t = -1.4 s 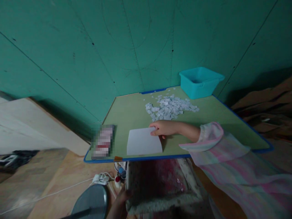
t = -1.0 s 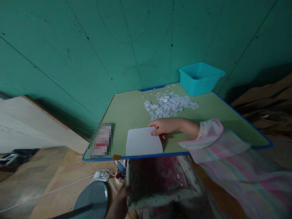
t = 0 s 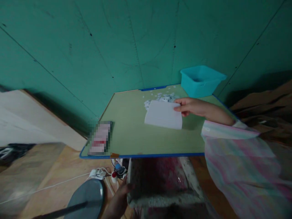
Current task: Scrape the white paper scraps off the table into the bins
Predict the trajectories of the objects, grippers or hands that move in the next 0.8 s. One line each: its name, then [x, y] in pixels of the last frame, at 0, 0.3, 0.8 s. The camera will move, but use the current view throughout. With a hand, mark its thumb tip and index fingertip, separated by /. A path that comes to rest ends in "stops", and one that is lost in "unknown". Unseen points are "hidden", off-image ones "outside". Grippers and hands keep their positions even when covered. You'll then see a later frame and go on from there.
white scraper card: [163, 115] [159, 139] [153, 132]
right hand: [172, 110]/[173, 109] [166, 134]/[168, 131] [161, 128]/[163, 128]

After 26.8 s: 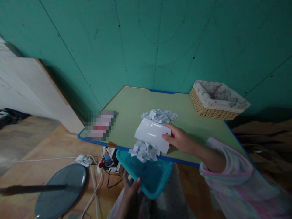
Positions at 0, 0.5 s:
white scraper card: [153, 135] [148, 140]
bunch of white paper scraps: [145, 151] [139, 151]
right hand: [162, 136]/[162, 135] [157, 142]/[159, 141]

